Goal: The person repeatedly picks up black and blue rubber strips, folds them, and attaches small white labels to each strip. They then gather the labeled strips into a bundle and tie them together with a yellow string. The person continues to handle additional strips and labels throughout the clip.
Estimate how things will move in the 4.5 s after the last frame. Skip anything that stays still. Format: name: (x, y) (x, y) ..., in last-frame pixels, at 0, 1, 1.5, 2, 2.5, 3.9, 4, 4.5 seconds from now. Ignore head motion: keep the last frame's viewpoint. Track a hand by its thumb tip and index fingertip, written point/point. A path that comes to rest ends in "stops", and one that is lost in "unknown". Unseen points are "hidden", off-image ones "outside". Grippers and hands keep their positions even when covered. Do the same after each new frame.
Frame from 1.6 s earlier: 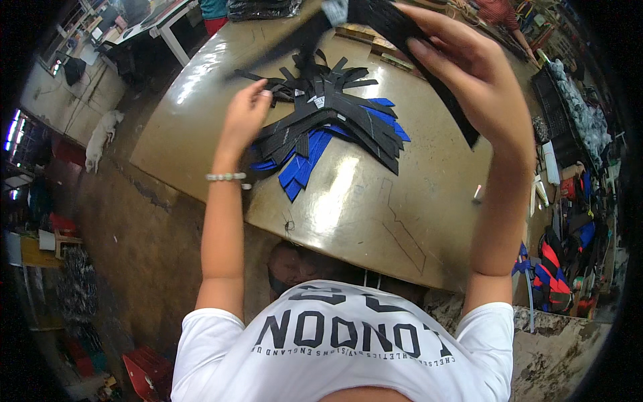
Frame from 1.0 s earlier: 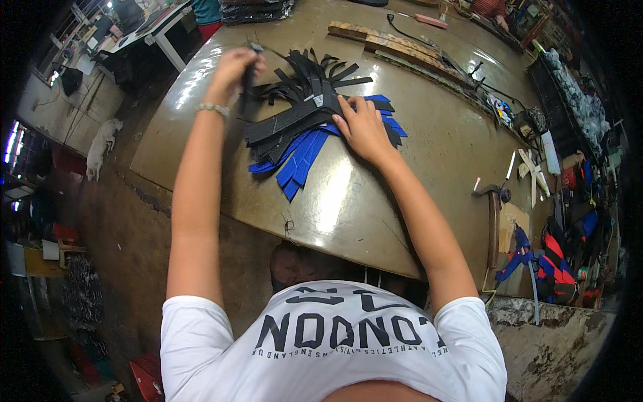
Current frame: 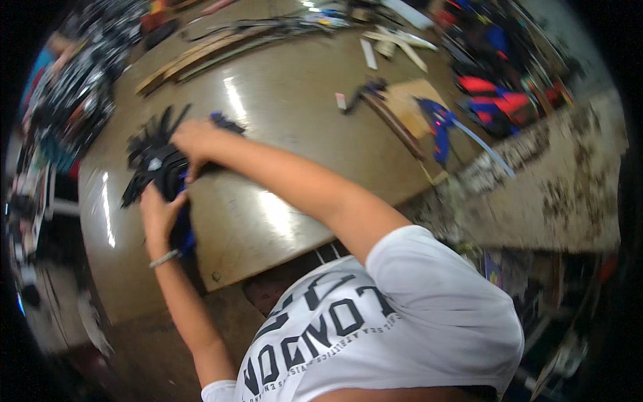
bundle of black and blue straps: (166, 169) (176, 158) stops
yellow string: hidden hidden (472, 261) (472, 261) (454, 252) (259, 179) (203, 140) (292, 185)
yellow string: (434, 181) (439, 178) (409, 156) (410, 194) (415, 201) (438, 173) stops
blue glue gun: (439, 121) (439, 121) (439, 121) (439, 121) (439, 121) (439, 121) (439, 121) (467, 102)
left hand: (184, 196)/(155, 182) (231, 187)/(215, 158) (395, 205)/(398, 186) (411, 194)/(409, 189) (411, 209)/(419, 192) (203, 211)/(214, 217) (127, 258)/(147, 266) (217, 217)/(218, 217)
right hand: (194, 184)/(179, 143) (460, 185)/(456, 182) (394, 193)/(398, 182) (473, 256)/(471, 248) (431, 263)/(428, 256) (474, 234)/(476, 231) (461, 169)/(463, 178) (455, 112)/(464, 117)

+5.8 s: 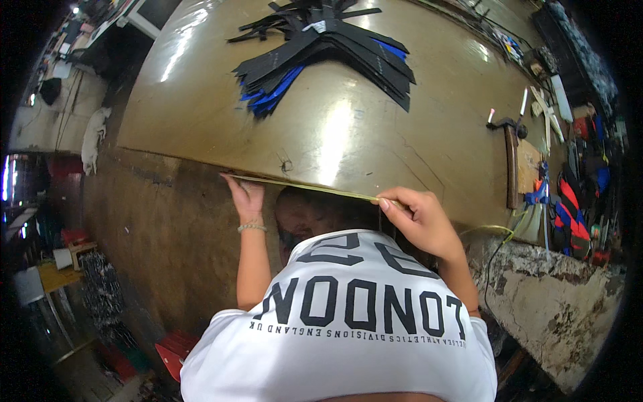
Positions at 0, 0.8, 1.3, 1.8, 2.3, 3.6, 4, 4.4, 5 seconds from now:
yellow string: (306, 187) (218, 181) (206, 171) (206, 171) hidden hidden hidden hidden hidden
yellow string: (507, 231) (507, 231) (507, 231) (507, 231) (507, 231) (518, 193) (504, 224) (496, 215) (354, 116)
blue glue gun: (539, 194) (539, 194) (539, 194) (539, 194) (539, 194) (546, 177) (547, 182) (542, 158) (540, 173)
wooden drawer: (236, 175) (211, 180) (209, 179) (212, 181) hidden hidden hidden hidden hidden
left hand: (218, 169)/(231, 157) (146, 166)/(156, 176) (145, 158)/(150, 163) (155, 164)/(160, 158) (136, 155)/(133, 162) (466, 188)/(463, 177) (497, 196)/(501, 185) (474, 200)/(470, 189) (256, 43)/(252, 41)
right hand: (384, 207)/(380, 202) (309, 206)/(290, 192) (276, 196)/(264, 188) (279, 192)/(258, 182) (491, 241)/(481, 235) (533, 182)/(539, 188) (536, 193)/(552, 192) (531, 170)/(544, 166) (531, 180)/(537, 182)

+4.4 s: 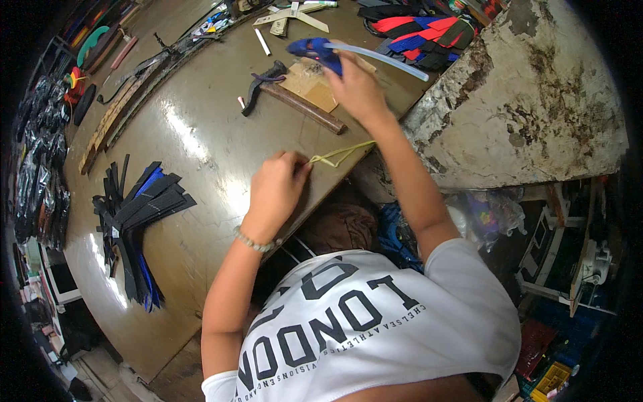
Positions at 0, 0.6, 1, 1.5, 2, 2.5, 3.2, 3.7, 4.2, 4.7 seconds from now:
bundle of black and blue straps: (125, 223) (125, 223) (125, 223) (125, 223) (125, 223) (140, 218) (80, 243) (72, 306) (159, 235) (153, 223)
yellow string: (337, 154) (187, 244) (165, 251) (171, 266) (141, 223) (153, 168) (74, 222) (64, 320) (170, 251) hidden
blue glue gun: (320, 51) (342, 56) (360, 63) (359, 70) stops
left hand: (311, 169)/(301, 166) (113, 282)/(112, 280) (121, 302)/(122, 296) (175, 275)/(172, 270) (154, 246)/(141, 221) (154, 229)/(142, 209) (66, 217)/(74, 214) (51, 295)/(50, 274) (170, 190)/(174, 199) (183, 192)/(175, 191)
right hand: (326, 71)/(331, 51) (343, 72)/(352, 63) (354, 81)/(366, 78) (199, 255)/(207, 251) (163, 202)/(169, 196) (182, 135)/(189, 133) (156, 193)/(158, 187) (153, 248)/(152, 249) (182, 228)/(182, 221) (171, 176)/(172, 179)

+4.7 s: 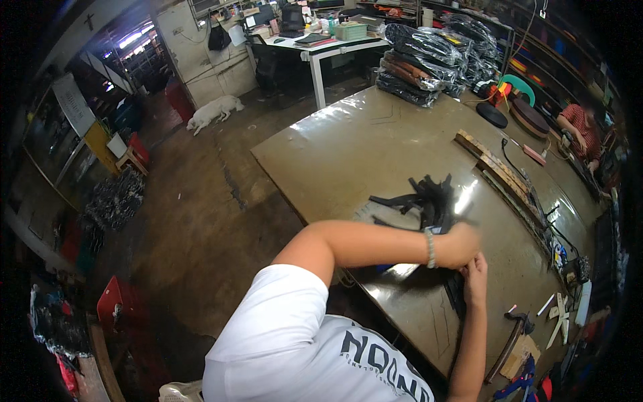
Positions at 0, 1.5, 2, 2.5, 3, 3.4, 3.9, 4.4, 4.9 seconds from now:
bundle of black and blue straps: (434, 223) (434, 223) (434, 223) (434, 223) (434, 223) (434, 223) (434, 223) (434, 223) (470, 225)
yellow string: hidden (432, 228) (443, 251) (450, 253) (455, 256) (441, 242) (458, 254) (440, 258) (477, 229)
left hand: (456, 261)/(457, 253) (466, 253)/(463, 249) (457, 254)/(453, 252) (446, 254)/(445, 258) (452, 260)/(456, 254) (450, 258)/(455, 256) (458, 260)/(458, 263) (429, 260)/(425, 261) (421, 247)/(423, 249)
right hand: (469, 250)/(463, 247) (462, 260)/(466, 252) (457, 263)/(461, 257) (469, 256)/(463, 257) (466, 248)/(461, 249) (463, 248)/(459, 251) (461, 264)/(464, 255) (456, 262)/(456, 262) (476, 257)/(498, 243)

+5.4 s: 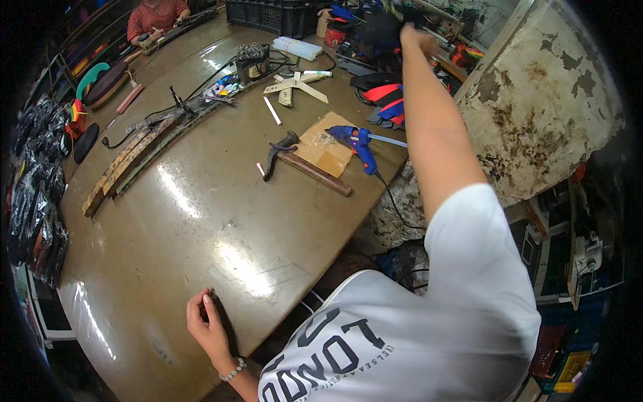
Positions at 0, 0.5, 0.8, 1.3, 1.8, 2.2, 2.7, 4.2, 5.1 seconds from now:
bundle of red, blue and olive straps: (387, 100) (415, 49) outside (175, 262) (178, 242) (147, 281) (178, 269) (196, 258) (196, 258)
yellow string: hidden hidden hidden (181, 264) (176, 249) (125, 290) (175, 282) (153, 354) (425, 217)
left hand: (205, 298)/(206, 295) (207, 298)/(210, 295) (209, 298)/(206, 292) (219, 324)/(213, 316) (185, 259)/(164, 249) (133, 293)/(147, 272) (203, 289)/(203, 279) (113, 397)/(106, 388) (409, 204)/(406, 202)
right hand: (405, 23)/(422, 39) (429, 31)/(444, 45) outside (233, 227)/(224, 197) (227, 222)/(222, 216) (286, 201)/(284, 201) (286, 209)/(285, 208) (194, 337)/(176, 333) (444, 212)/(446, 199)

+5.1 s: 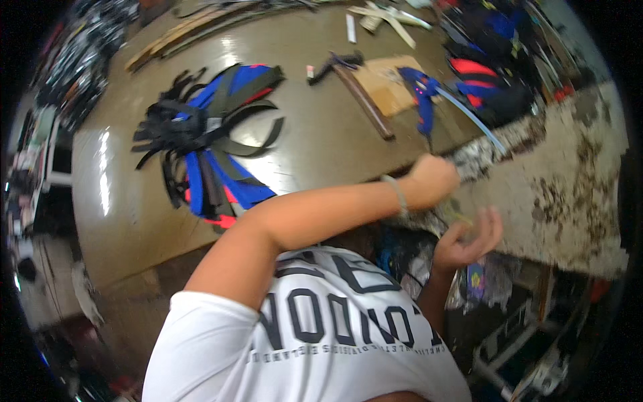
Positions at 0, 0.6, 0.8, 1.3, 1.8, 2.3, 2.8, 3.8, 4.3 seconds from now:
yellow string: (454, 213) hidden hidden hidden hidden hidden hidden (439, 182) (439, 181)
left hand: (445, 191)/(444, 188) (441, 177)/(440, 177) (442, 189)/(441, 187) (446, 187)/(437, 183) (442, 186)/(435, 185) (435, 181)/(431, 172) (443, 181)/(433, 182) (435, 180)/(424, 185) (437, 175)/(426, 184)
right hand: (476, 220)/(485, 208) (422, 206)/(431, 192) (412, 208)/(429, 195) (429, 210)/(425, 209) (441, 193)/(441, 190) (447, 174)/(439, 175) (446, 185)/(450, 176) (438, 190)/(441, 181) (440, 190)/(442, 180)

